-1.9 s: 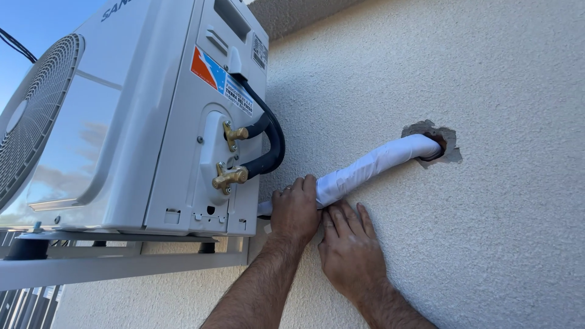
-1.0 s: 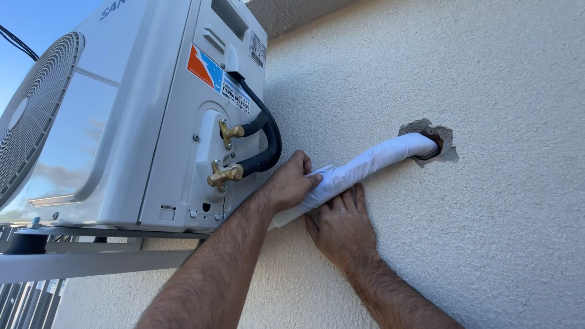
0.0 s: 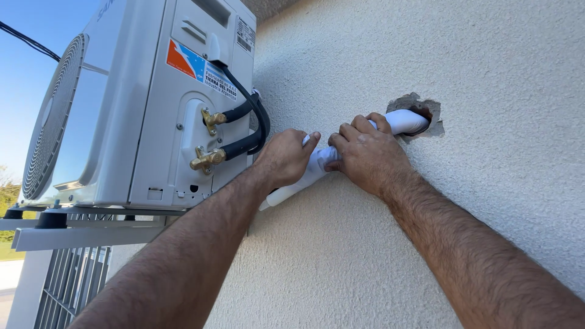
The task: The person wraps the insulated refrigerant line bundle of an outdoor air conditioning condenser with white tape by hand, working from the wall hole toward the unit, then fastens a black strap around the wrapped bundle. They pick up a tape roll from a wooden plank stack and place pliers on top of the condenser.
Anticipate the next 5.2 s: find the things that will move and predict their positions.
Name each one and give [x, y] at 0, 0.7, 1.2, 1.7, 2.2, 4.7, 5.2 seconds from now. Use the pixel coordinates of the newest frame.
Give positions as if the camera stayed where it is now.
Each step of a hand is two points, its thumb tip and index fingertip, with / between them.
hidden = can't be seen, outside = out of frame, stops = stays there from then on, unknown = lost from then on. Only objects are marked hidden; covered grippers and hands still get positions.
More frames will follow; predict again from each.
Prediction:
white wrapping tape: [318, 154] [346, 165] [344, 164] [348, 154] [335, 133] hidden hidden
left hand: [317, 136]/[303, 162] [377, 203]/[360, 180] [397, 211]/[352, 170] [342, 145]/[337, 148] [341, 137]/[332, 133] outside unknown
right hand: [328, 171]/[334, 142] [343, 167]/[338, 151] [356, 173]/[351, 146] [354, 151]/[357, 141] [357, 137]/[354, 131] unknown

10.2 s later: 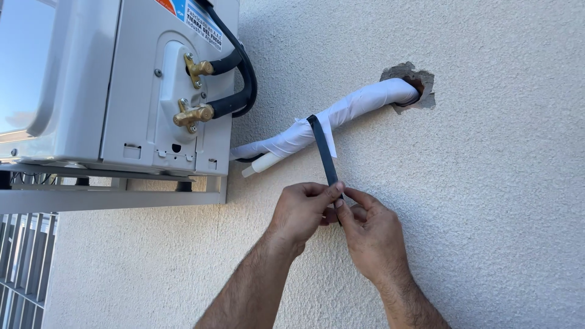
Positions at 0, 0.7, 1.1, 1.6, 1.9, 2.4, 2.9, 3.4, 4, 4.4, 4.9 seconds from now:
black electrical tape roll: [340, 211] [331, 232] [336, 249] [344, 275] [350, 295] hidden hidden hidden hidden [370, 181] [353, 186]
black tape strip: [324, 152] [320, 160] [321, 160] [320, 162] [314, 160] [330, 164] [336, 162] [337, 158] [340, 158] [329, 147] [316, 134]
left hand: [331, 178]/[323, 191] [335, 201]/[332, 211] [337, 200]/[335, 212] [341, 192]/[338, 204] [339, 184]/[338, 199] [345, 199]/[359, 218] [318, 153]/[304, 151] [336, 153]/[329, 133] [330, 144]/[329, 125] [324, 130]/[323, 117] [315, 138]/[306, 125]
right hand: [340, 202]/[347, 195] [334, 214]/[334, 224] [338, 214]/[330, 221] [342, 230]/[336, 245] [331, 273]/[336, 268] [342, 183]/[348, 185] [350, 183]/[358, 192] [352, 178]/[368, 175] [348, 165]/[361, 162] [354, 170]/[355, 167] [337, 177]/[340, 174]

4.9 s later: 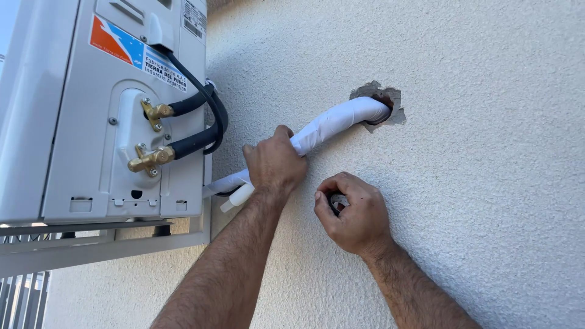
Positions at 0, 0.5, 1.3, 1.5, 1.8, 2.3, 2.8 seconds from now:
black electrical tape roll: [337, 203] [330, 203] [334, 203] [334, 204] [334, 203] [328, 203] [322, 209]
black tape strip: [296, 153] [281, 141] [286, 146] [289, 156] stops
left hand: [296, 157]/[287, 145] [297, 154]/[267, 120] [273, 141]/[273, 143] [278, 166]/[280, 162] [292, 176]/[290, 174] [289, 160]/[284, 144] [295, 167]/[276, 152]
right hand: [319, 195]/[323, 192] [313, 198]/[317, 193] [319, 200]/[322, 197] [319, 201]/[323, 196] [319, 200]/[323, 195] [313, 200]/[317, 195] [308, 204]/[313, 199]

